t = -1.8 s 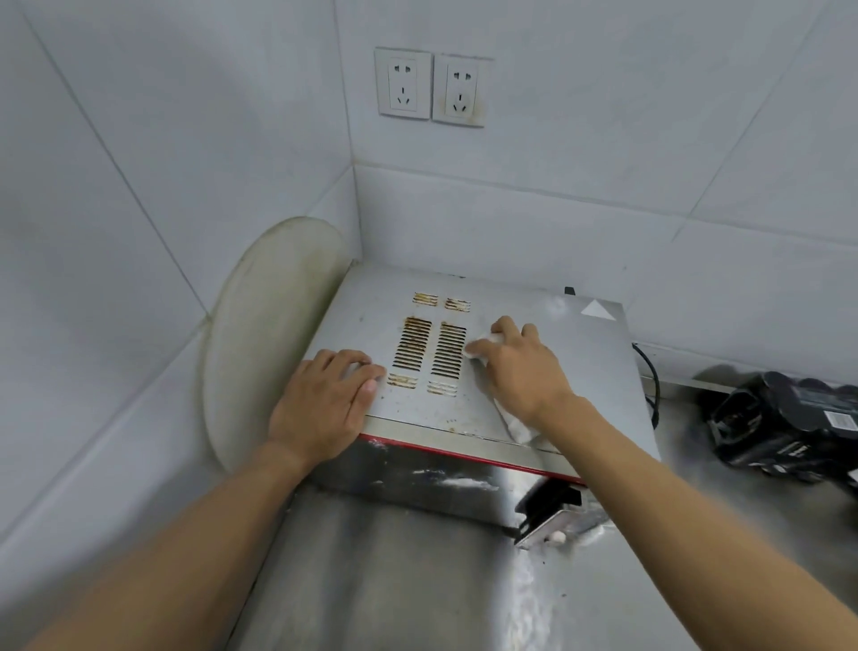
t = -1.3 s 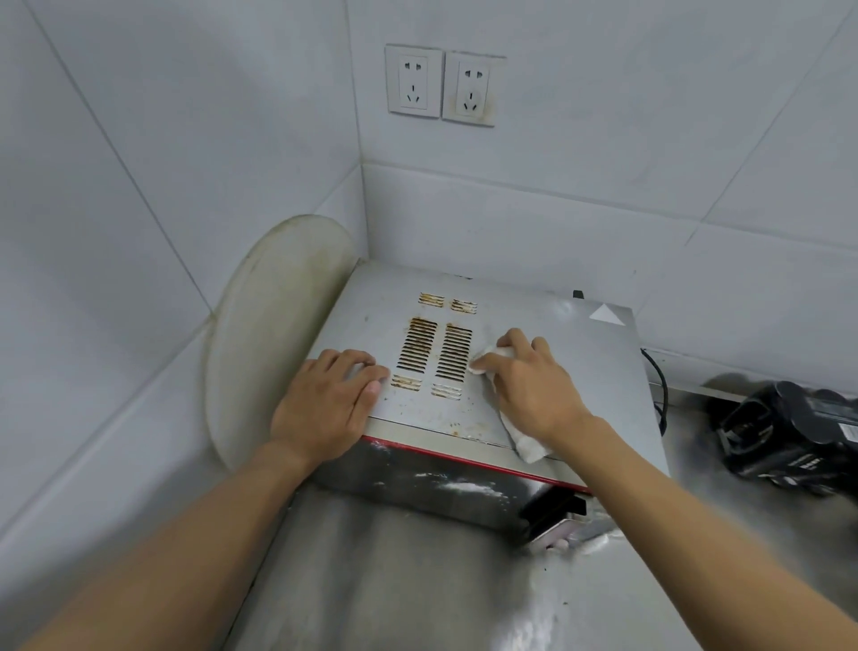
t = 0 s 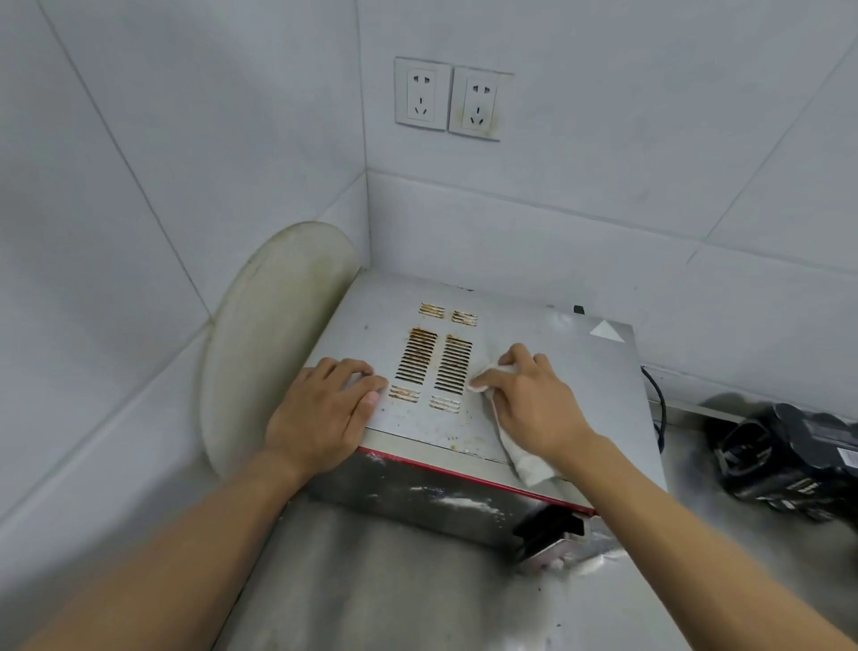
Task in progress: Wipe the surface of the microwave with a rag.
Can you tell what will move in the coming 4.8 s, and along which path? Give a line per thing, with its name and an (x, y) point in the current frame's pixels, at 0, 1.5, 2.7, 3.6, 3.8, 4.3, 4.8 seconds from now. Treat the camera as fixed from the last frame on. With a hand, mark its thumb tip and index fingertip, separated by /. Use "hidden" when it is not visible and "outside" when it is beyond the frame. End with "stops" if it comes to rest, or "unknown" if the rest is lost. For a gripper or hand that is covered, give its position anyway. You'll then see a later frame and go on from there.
white rag: (517, 446) (529, 370) (505, 398) (491, 449) (497, 436) (420, 439) (435, 461)
right hand: (487, 384)/(471, 378) (525, 324)/(516, 307) (491, 359)/(476, 352) (483, 406)/(469, 395) (483, 384)/(472, 374) (425, 442)/(409, 430) (422, 413)/(431, 381)

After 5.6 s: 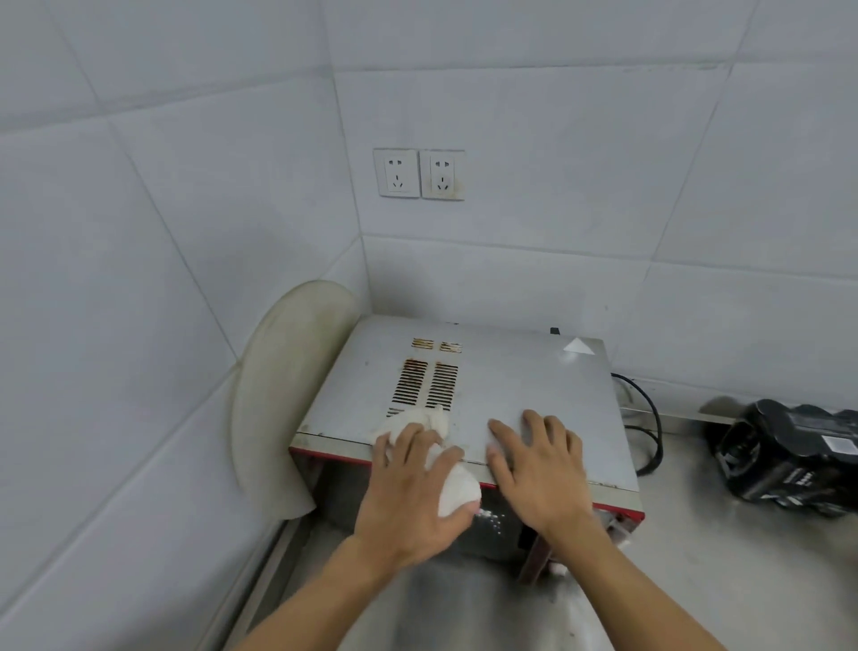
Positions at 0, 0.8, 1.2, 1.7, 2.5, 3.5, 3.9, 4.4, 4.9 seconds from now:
white rag: (442, 463) (424, 429) (448, 424) (447, 421) (443, 409) (439, 390) (404, 399) (365, 413) (374, 419)
left hand: (472, 502)/(450, 454) (445, 425)/(410, 406) (464, 419)/(434, 398) (466, 417)/(442, 406) (467, 412)/(436, 403) (473, 398)/(444, 388) (432, 407)/(402, 399) (398, 427)/(369, 420) (403, 428)/(374, 420)

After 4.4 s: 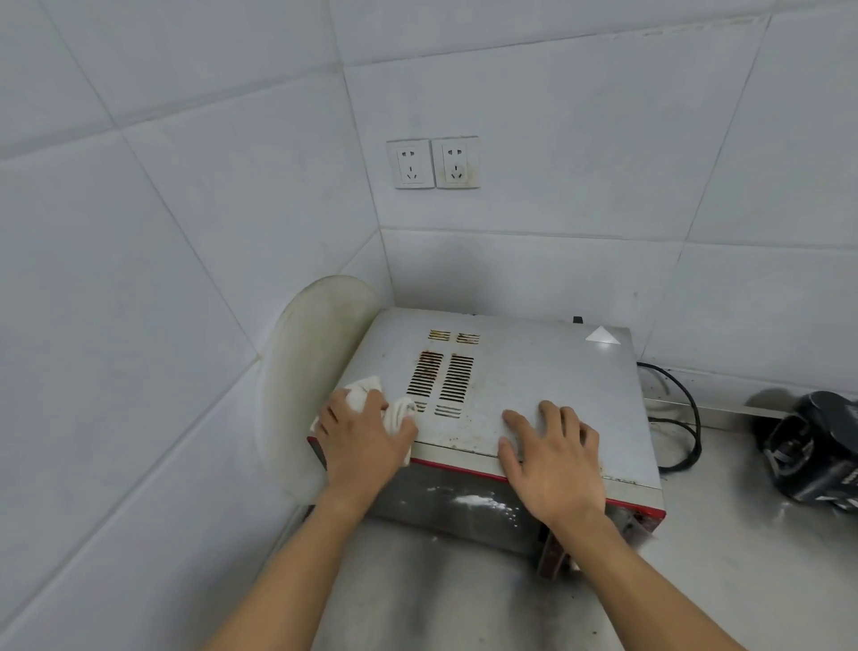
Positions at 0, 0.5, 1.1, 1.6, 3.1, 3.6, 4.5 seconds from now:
white rag: (378, 404) (386, 410) (364, 403) (361, 401) (390, 410) (388, 417) (381, 384)
left hand: (410, 418)/(382, 411) (414, 419)/(386, 411) (397, 409)/(368, 407) (397, 413)/(369, 409) (419, 420)/(392, 411) (422, 428)/(398, 416) (394, 392)/(380, 386)
right hand: (509, 437)/(514, 417) (506, 437)/(514, 416) (506, 437)/(514, 418) (506, 437)/(512, 414) (506, 436)/(512, 414) (479, 434)/(488, 414) (464, 434)/(477, 417)

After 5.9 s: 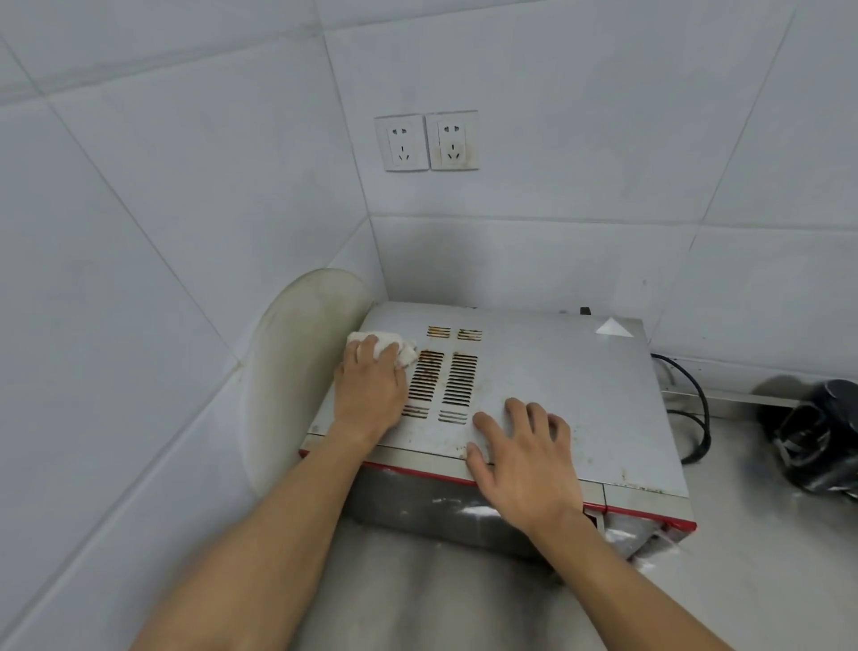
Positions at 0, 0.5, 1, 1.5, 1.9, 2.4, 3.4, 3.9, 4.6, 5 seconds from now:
white rag: (383, 346) (389, 352) (390, 349) (389, 352) (391, 331) (389, 355) (372, 384) (371, 385) (384, 344) (392, 336)
left hand: (398, 362)/(395, 347) (401, 375)/(399, 361) (402, 373)/(404, 357) (402, 377)/(403, 360) (406, 352)/(404, 333) (404, 375)/(404, 358) (379, 396)/(383, 374) (386, 400)/(386, 380) (392, 357)/(394, 344) (401, 362)/(399, 335)

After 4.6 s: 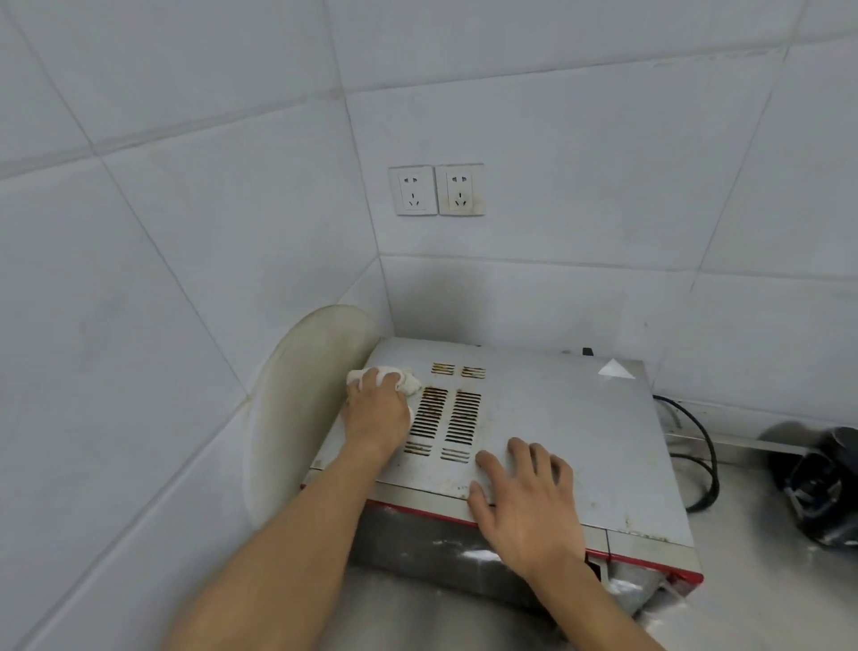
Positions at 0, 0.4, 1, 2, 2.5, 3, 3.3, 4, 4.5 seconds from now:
white rag: (389, 380) (397, 371) (404, 360) (423, 341) (425, 340) (413, 343) (418, 361) (428, 353) (461, 344)
left hand: (396, 393)/(399, 379) (406, 398)/(404, 371) (410, 376)/(411, 363) (420, 354)/(424, 344) (423, 357)/(424, 343) (414, 358)/(415, 344) (413, 374)/(416, 359) (426, 367)/(430, 352) (457, 356)/(467, 342)

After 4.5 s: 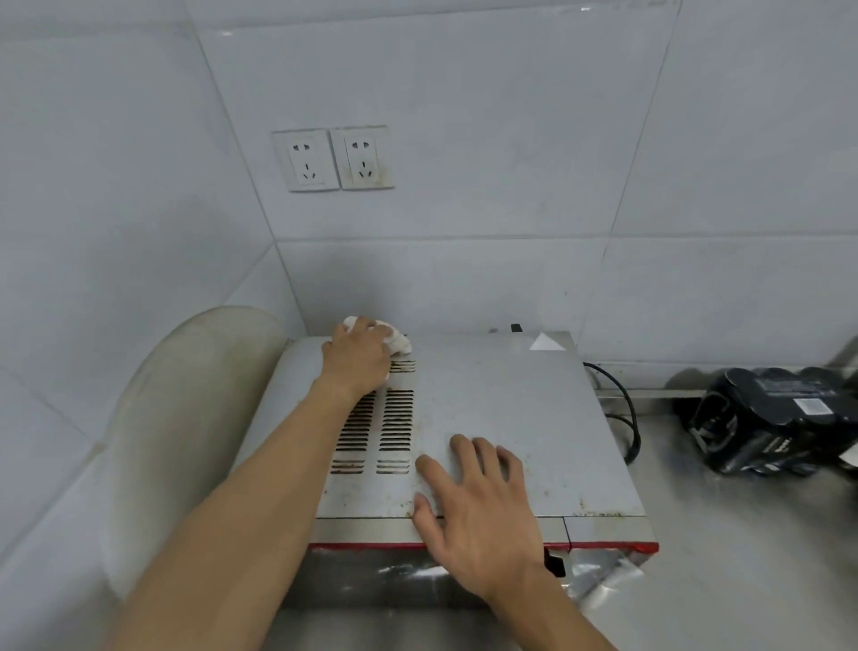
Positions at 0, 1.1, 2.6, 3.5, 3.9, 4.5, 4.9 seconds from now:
white rag: (385, 336) (472, 457) (470, 411) (449, 426) (440, 429) (489, 406) (500, 434)
left hand: (381, 350)/(391, 333) (438, 494)/(448, 466) (462, 510)/(458, 467) stops
right hand: (420, 496)/(431, 470) (451, 492)/(487, 444) (471, 436)/(464, 398) (456, 430)/(433, 409) (448, 437)/(422, 426) (493, 411)/(475, 394) (509, 447)/(487, 428)

